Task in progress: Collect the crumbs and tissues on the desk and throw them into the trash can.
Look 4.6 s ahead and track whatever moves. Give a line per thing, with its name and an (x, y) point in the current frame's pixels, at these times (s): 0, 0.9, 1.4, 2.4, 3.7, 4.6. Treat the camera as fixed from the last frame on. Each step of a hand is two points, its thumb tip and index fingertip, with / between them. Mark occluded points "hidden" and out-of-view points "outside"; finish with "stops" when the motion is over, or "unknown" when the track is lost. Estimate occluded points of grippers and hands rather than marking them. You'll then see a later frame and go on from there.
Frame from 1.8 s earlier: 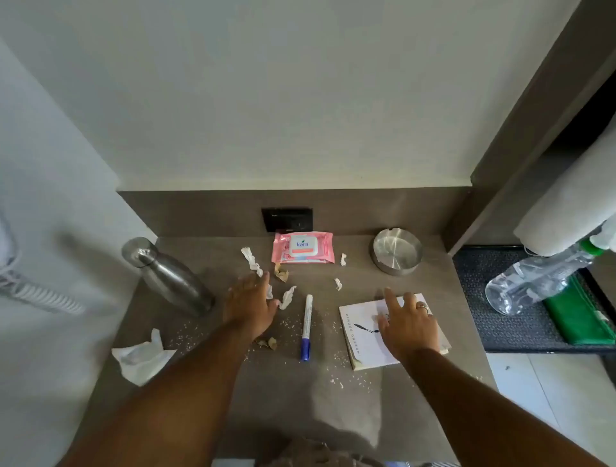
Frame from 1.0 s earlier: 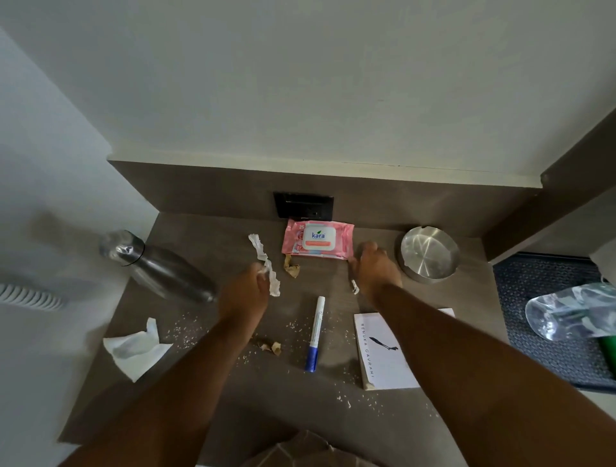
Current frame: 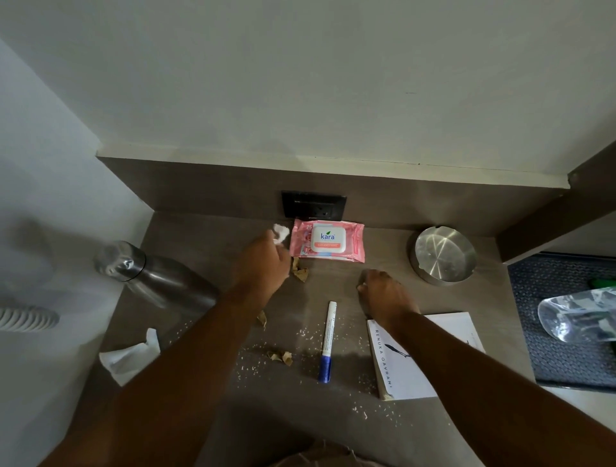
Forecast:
large white tissue: (131, 358) (131, 358) (131, 358) (228, 372) (464, 460) outside
twisted white tissue strip: (280, 233) (262, 274) (187, 334) hidden hidden hidden
left hand: (279, 242)/(272, 241) (270, 279)/(254, 271) (191, 328)/(193, 327) (209, 379)/(221, 375) (454, 451)/(454, 450) outside
right hand: (359, 285)/(361, 288) (265, 359)/(281, 342) (273, 306)/(276, 301) (266, 387)/(256, 402) (474, 454)/(466, 454) outside

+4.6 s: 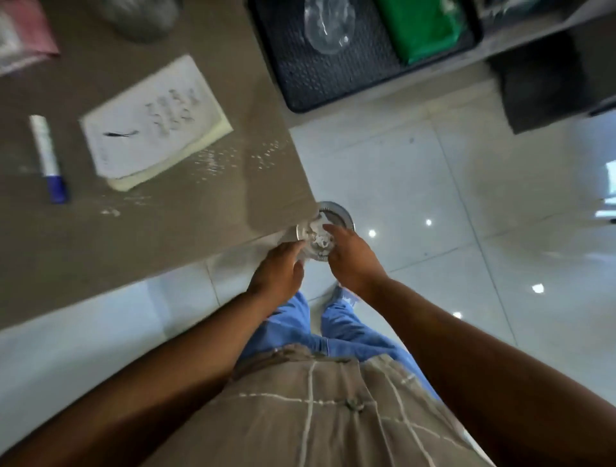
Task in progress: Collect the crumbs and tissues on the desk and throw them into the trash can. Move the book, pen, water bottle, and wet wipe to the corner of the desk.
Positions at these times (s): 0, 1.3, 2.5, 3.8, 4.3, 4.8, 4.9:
white paperback book: (154, 123) (134, 123) outside outside outside outside outside
white marker with blue cap: (48, 159) (48, 159) (46, 170) outside outside outside outside
left hand: (299, 259)/(303, 241) (131, 145)/(106, 102) (32, 169)/(22, 175) outside outside outside outside
right hand: (336, 253)/(325, 224) (166, 133)/(206, 92) (23, 58)/(23, 48) outside outside outside outside

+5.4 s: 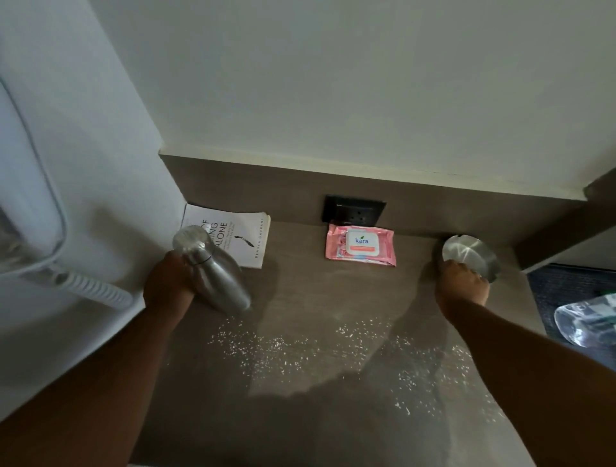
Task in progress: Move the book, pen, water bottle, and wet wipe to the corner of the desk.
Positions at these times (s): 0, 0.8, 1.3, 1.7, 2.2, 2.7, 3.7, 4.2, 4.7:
white marker with blue cap: (198, 234) (184, 233) (186, 225) (188, 225) stops
steel water bottle: (214, 272) (214, 272) (214, 272) (214, 272) (214, 272) (214, 272) (210, 269) (161, 259) (158, 234)
pink wet wipes pack: (361, 245) (361, 245) (361, 245) (352, 242) (293, 247) (256, 240) (235, 228) (231, 227) (251, 245)
round steel ashtray: (469, 258) (221, 228) (204, 227) stops
left hand: (187, 263)/(182, 266) (179, 243)/(176, 249) (176, 233)/(180, 248) (185, 231)/(185, 243) (179, 248)/(181, 243) (176, 264)/(179, 257) (231, 295)/(201, 254) (191, 272)/(148, 249) (186, 245)/(139, 229)
right hand: (448, 278)/(450, 278) (242, 253)/(240, 248) (259, 251)/(256, 234) (338, 254)/(367, 236) (311, 250)/(307, 249) (270, 254)/(265, 256) (240, 248)/(261, 223) (232, 245)/(251, 216) (251, 245)/(275, 238)

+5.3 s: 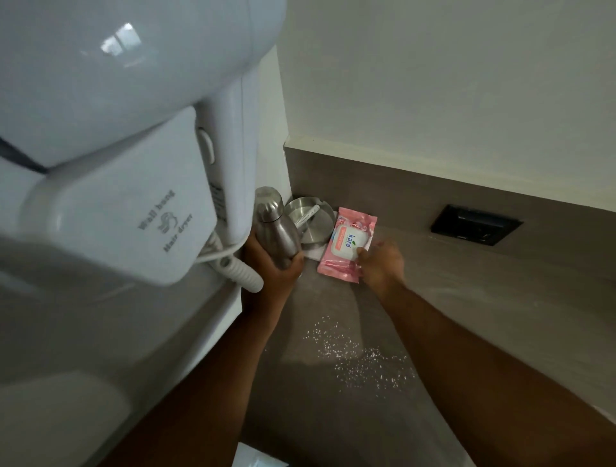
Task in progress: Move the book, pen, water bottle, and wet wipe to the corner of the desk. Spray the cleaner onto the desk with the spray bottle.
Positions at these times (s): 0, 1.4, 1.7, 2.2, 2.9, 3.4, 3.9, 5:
steel water bottle: (276, 229) hidden hidden hidden (281, 247) stops
left hand: (302, 251)/(254, 225) outside outside outside (338, 431)/(303, 377) (307, 431)/(271, 381) (309, 427)/(272, 379) (531, 391)/(488, 331)
right hand: (360, 250)/(372, 249) outside outside outside outside outside outside outside

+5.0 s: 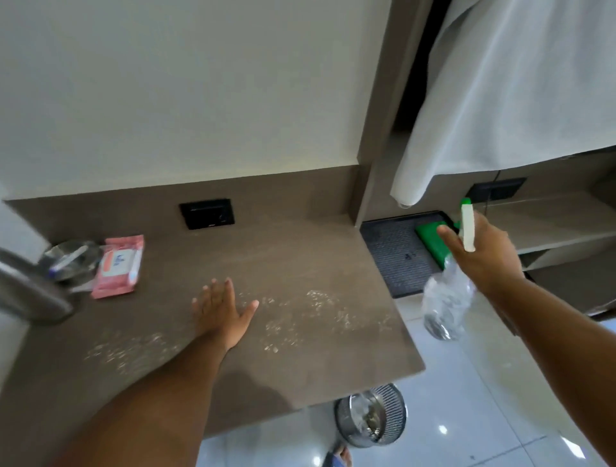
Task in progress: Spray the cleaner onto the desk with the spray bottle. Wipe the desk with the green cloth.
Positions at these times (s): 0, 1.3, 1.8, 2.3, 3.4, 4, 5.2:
clear spray bottle: (452, 284) (418, 230) stops
green cloth: (435, 241) (448, 248) (453, 245) (416, 253) (292, 304) (315, 332) (409, 350)
left hand: (260, 296)/(231, 274) (342, 251)/(324, 235) (343, 252)/(324, 235) (344, 252)/(327, 235) (266, 254)/(261, 237) stops
right hand: (441, 228)/(460, 231) (456, 255)/(460, 260) (460, 252)/(463, 253) (432, 244)/(442, 244) (280, 309)/(277, 282) (281, 335)/(292, 306) (398, 335)/(417, 320)

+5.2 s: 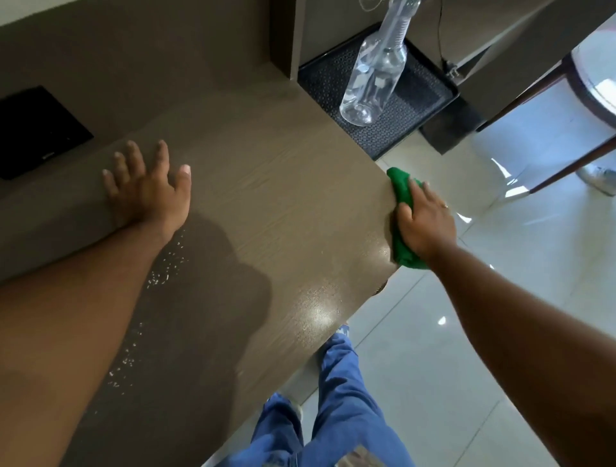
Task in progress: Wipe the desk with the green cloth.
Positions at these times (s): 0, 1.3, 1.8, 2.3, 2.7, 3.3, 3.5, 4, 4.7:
green cloth: (408, 218) (319, 175) (159, 213) (213, 173) (181, 403) (126, 204) (104, 267) (60, 258) (118, 333)
left hand: (183, 170)/(158, 148) (175, 169)/(160, 146) outside outside outside outside outside outside outside
right hand: (400, 208)/(411, 182) (312, 198)/(289, 175) (143, 262)/(111, 239) (193, 190)/(180, 163) (188, 455)/(143, 432) (98, 226)/(85, 189) (77, 298)/(52, 261) (23, 283)/outside (118, 366)/(71, 356)

